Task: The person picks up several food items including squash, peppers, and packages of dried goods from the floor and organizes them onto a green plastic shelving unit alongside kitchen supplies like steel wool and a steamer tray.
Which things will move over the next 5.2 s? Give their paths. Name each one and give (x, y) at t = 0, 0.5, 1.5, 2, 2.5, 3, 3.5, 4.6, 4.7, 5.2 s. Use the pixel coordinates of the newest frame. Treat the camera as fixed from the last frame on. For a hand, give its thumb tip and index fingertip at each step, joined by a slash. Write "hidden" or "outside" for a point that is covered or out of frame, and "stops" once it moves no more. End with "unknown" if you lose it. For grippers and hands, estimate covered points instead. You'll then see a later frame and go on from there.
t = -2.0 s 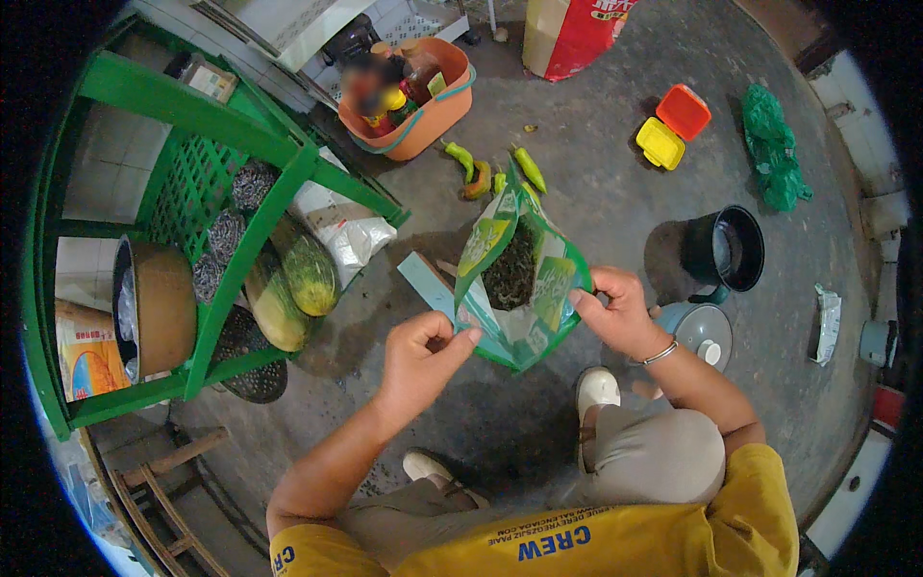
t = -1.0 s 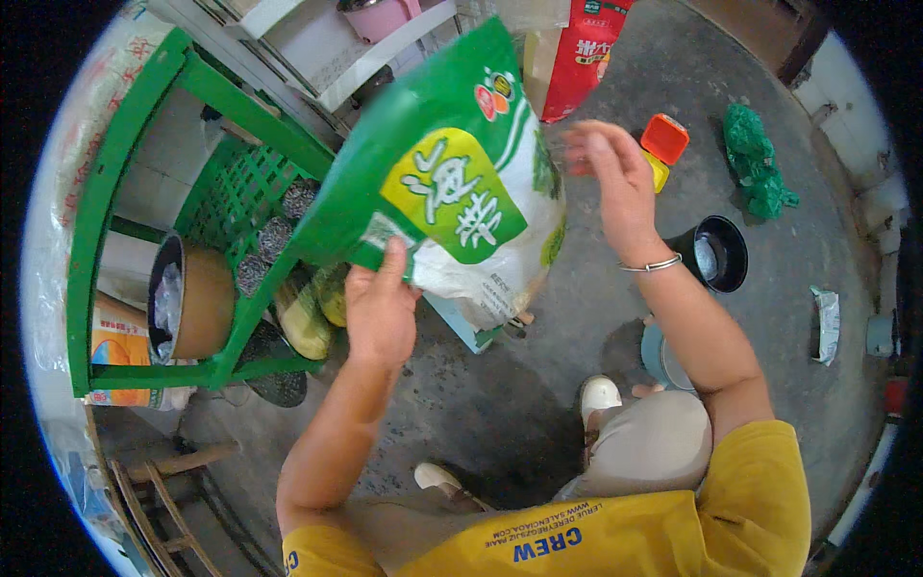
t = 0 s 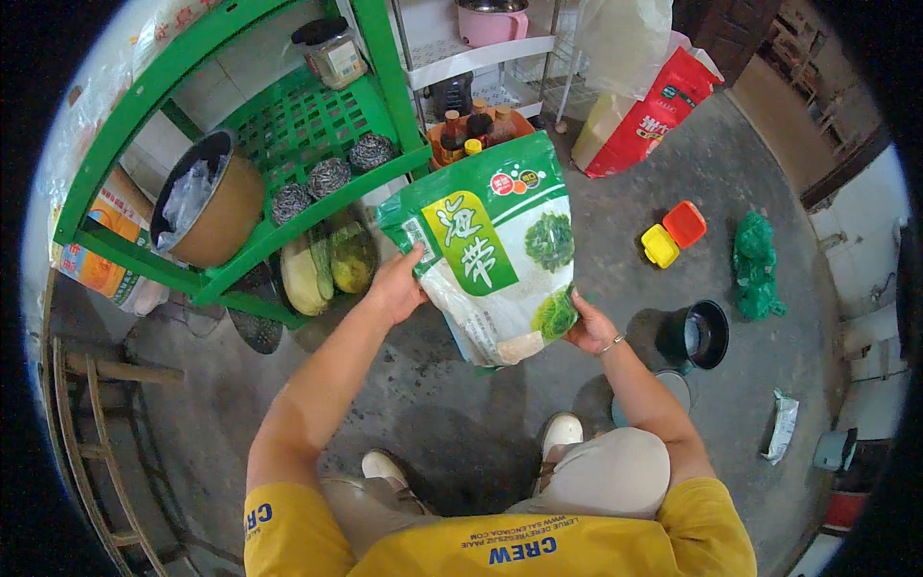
green and white seaweed bag: (490, 252) (514, 260) (529, 224) (551, 226) (564, 252) (545, 316) (558, 314) (454, 314) (397, 318) (289, 341)
left hand: (419, 245)/(434, 242) (448, 288)/(452, 291) (513, 299)/(508, 278) (481, 337)/(494, 313) (484, 353)/(496, 325) (476, 318)/(470, 258) (508, 301)/(504, 293) (401, 327)/(397, 318) (357, 338)/(353, 328) (248, 363)/(246, 357)
right hand: (575, 290)/(555, 292) (615, 277)/(615, 291) (634, 276)/(597, 279) (567, 300)/(564, 285) (661, 245)/(645, 238) (630, 295)/(626, 286) (634, 297)/(633, 290) (568, 289)/(557, 247) (542, 281)/(537, 228) (472, 334)/(488, 315)

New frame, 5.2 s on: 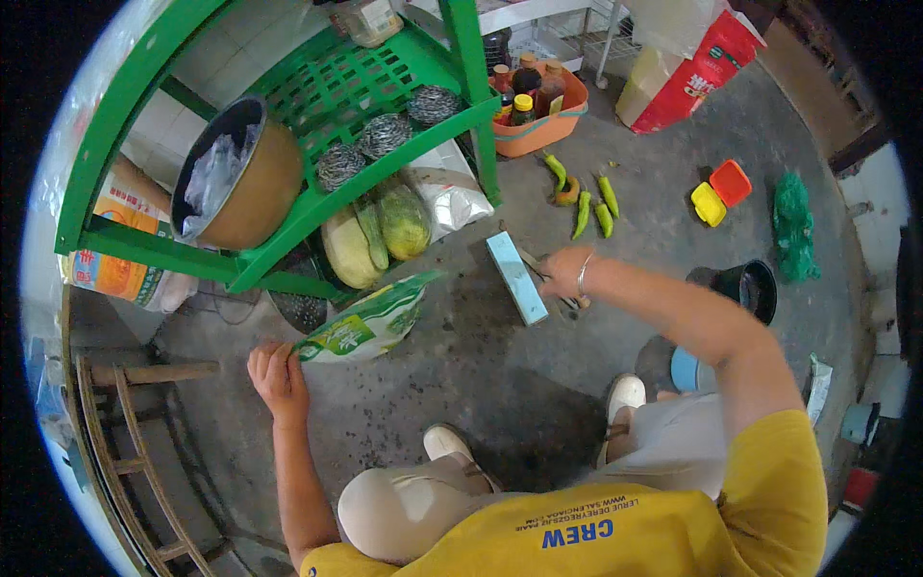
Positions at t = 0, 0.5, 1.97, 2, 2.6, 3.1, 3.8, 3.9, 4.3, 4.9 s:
long orange and blue box: (516, 277) (477, 265) (386, 164) (379, 159) (355, 108) (378, 20) (412, 28) (403, 31) stops
left hand: (293, 355)/(291, 347) (297, 347)/(269, 317) (409, 185)/(407, 169) (403, 181)/(400, 165) (414, 176)/(347, 142) (416, 49)/(363, 39) (423, 75)/(393, 55) (425, 73)/(399, 53) (404, 98)/(380, 74) (467, 220)/(469, 183)
right hand: (541, 297)/(553, 277) (525, 303)/(538, 308) (498, 248)/(485, 212) (499, 241)/(485, 204) (461, 222)/(460, 170) (495, 214)/(486, 189) (509, 223)/(503, 203) (515, 218)/(507, 198) (511, 159)/(500, 121) (573, 317)/(566, 305)

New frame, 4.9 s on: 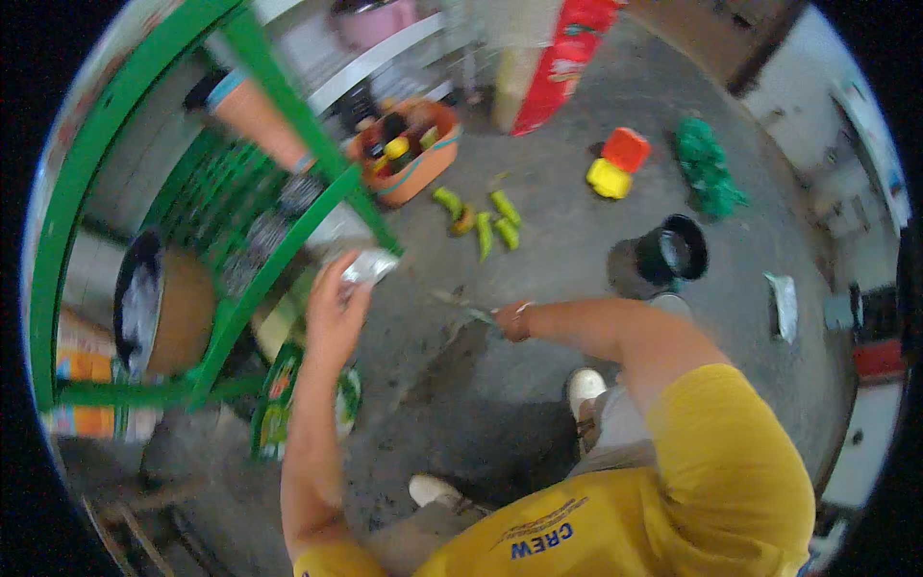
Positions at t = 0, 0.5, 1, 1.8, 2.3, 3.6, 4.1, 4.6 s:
orange container with yellow lid: (619, 162) (619, 162) (619, 162) (593, 162) (461, 268) (437, 264) (186, 197) (186, 159)
left hand: (359, 292)/(350, 257) (377, 303)/(367, 272) (417, 306)/(411, 277) (506, 253)/(486, 238) (403, 280)/(429, 265) (426, 306)/(392, 280) (180, 214)/(186, 213) (166, 164)/(174, 172)
right hand: (507, 333)/(498, 324) (465, 283)/(462, 276) (595, 214)/(597, 207) (601, 171)/(599, 174) (505, 256)/(499, 226) (489, 239)/(457, 239) (454, 227)/(436, 222) (517, 258)/(504, 257)

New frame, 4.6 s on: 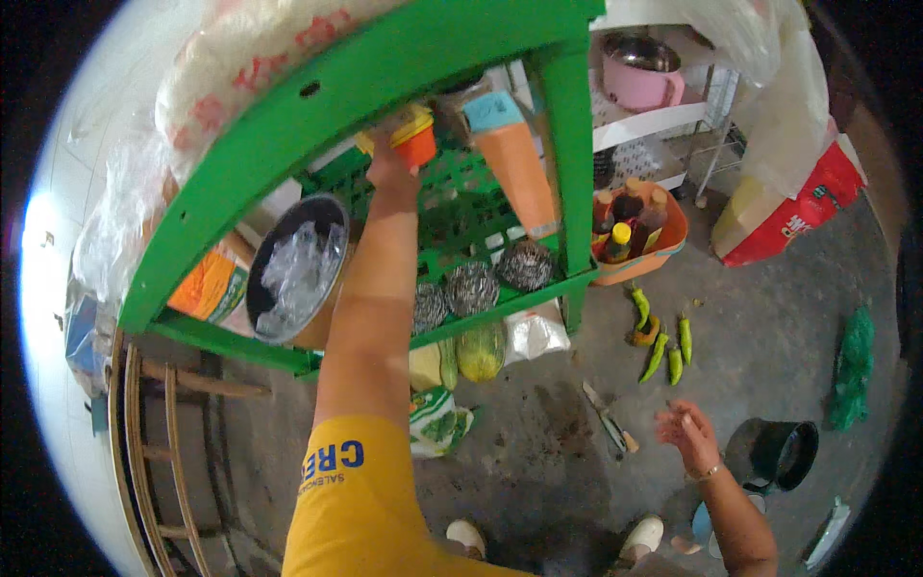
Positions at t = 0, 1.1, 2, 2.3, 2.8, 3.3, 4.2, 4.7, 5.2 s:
orange container with yellow lid: (404, 137) (389, 151) hidden hidden hidden (405, 145) stops
left hand: (377, 127)/(382, 136) (398, 342)/(402, 314) (413, 318)/(400, 276) (418, 320)/(404, 277) (424, 318)/(411, 279) (398, 308)/(392, 279) (511, 344)/(496, 298) (545, 395)/(536, 395) (609, 481)/(631, 443)
right hand: (680, 418)/(669, 404) (398, 168)/(420, 134) (394, 136)/(403, 120) (393, 140)/(401, 125) (381, 152)/(386, 141) (467, 352)/(452, 317) (570, 360)/(568, 314) (791, 421)/(799, 399) (746, 511)/(765, 513)

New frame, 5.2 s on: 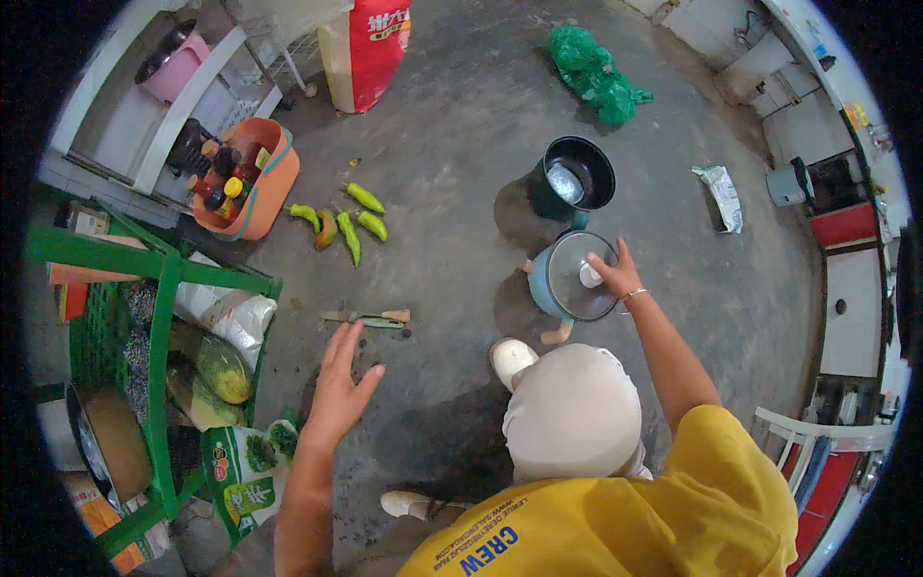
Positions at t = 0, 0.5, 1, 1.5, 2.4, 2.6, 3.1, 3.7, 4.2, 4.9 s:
light blue electric pot: (571, 278) (562, 275) (458, 256) (461, 252) (465, 253) (449, 247) (345, 259) (372, 289) (388, 285) (399, 291)
glass lid with white knob: (584, 276) (568, 272) (458, 252) (463, 246) (508, 190) (516, 179) (509, 187) (490, 204) (426, 269) (431, 264)
left hand: (375, 373)/(356, 327) (383, 372)/(366, 333) (405, 372)/(387, 334) (440, 314)/(421, 289) (531, 298)/(520, 294) (473, 300)/(461, 300) (304, 324)/(326, 324) (347, 329)/(358, 341) (407, 338)/(389, 339) (424, 333)/(404, 334)
right hand: (588, 260)/(621, 243) (565, 273)/(589, 223) (457, 258)/(450, 197) (471, 247)/(478, 223) (520, 183)/(524, 179) (525, 177)/(527, 176) (524, 181)/(521, 186) (502, 198)/(503, 198) (444, 274)/(445, 244) (449, 261)/(448, 232)

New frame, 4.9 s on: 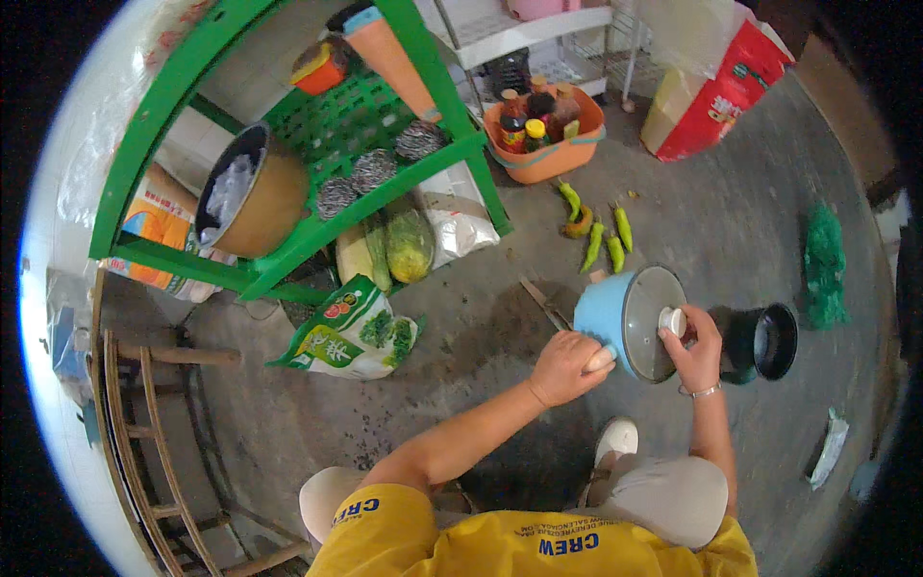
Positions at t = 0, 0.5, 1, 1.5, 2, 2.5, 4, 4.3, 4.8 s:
light blue electric pot: (623, 322) (609, 314) (369, 295) (283, 264) (266, 153) (284, 96) (252, 127) hidden hidden
glass lid with white knob: (656, 323) (632, 308) (368, 287) (278, 253) (246, 115) (269, 64) hidden hidden hidden
brown inner pot holding plastic bags: (251, 192) (251, 192) (251, 192) (251, 192) (251, 192) (251, 192) (281, 184) (288, 165) (289, 175)
left hand: (610, 367)/(597, 354) (565, 362)/(550, 350) (340, 389)/(321, 373) (276, 347)/(270, 344) (245, 211)/(255, 217) (250, 123)/(256, 131) (225, 121)/(225, 114) (235, 125)/(237, 117) (229, 131)/(230, 124)
right hand: (667, 332)/(683, 311) (709, 292)/(672, 278) (464, 270)/(447, 204) (332, 251)/(349, 175) (373, 182)/(378, 134) (326, 100)/(366, 81) (267, 165)/(305, 157) (286, 125)/(304, 86) (265, 159)/(284, 114)

